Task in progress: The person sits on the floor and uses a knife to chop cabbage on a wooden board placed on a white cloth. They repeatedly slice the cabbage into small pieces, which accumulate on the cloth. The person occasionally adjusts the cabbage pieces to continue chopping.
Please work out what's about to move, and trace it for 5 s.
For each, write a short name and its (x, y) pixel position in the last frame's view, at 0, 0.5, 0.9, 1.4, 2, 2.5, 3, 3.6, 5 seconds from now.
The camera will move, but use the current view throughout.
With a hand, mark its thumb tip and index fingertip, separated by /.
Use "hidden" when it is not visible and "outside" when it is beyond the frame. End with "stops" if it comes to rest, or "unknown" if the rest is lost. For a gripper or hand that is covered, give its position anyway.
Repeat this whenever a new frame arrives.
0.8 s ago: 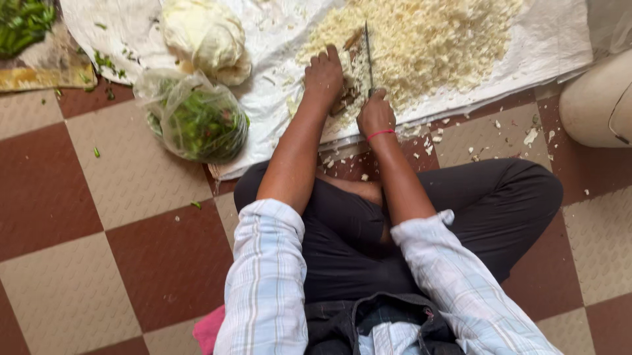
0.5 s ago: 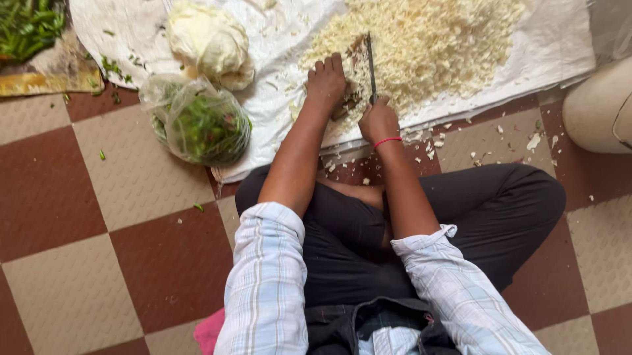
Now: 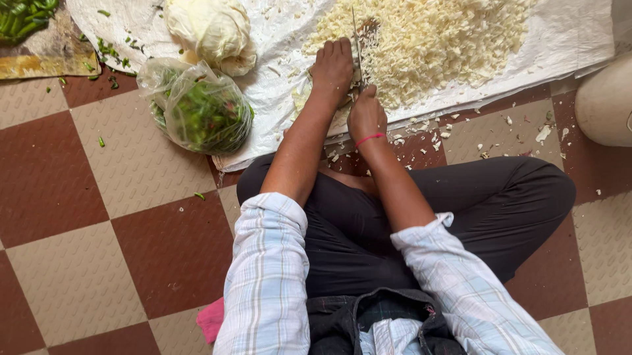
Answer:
kitchen knife: (357, 54) (367, 65) (358, 52) (371, 52) (367, 53) (372, 53) (373, 46) (369, 52) (382, 49)
left hand: (349, 57)/(347, 32) (347, 55)/(346, 40) (348, 57)/(344, 42) (348, 52)/(345, 38) (349, 55)/(347, 40) (346, 52)/(347, 40) (347, 44)/(347, 38) stops
right hand: (358, 96)/(369, 94) (362, 102)/(380, 99) (360, 94)/(370, 86) (370, 89)/(384, 85) (368, 89)/(383, 79) (370, 90)/(383, 76) (368, 84)/(381, 82) (366, 93)/(384, 77) (379, 97)/(394, 79)

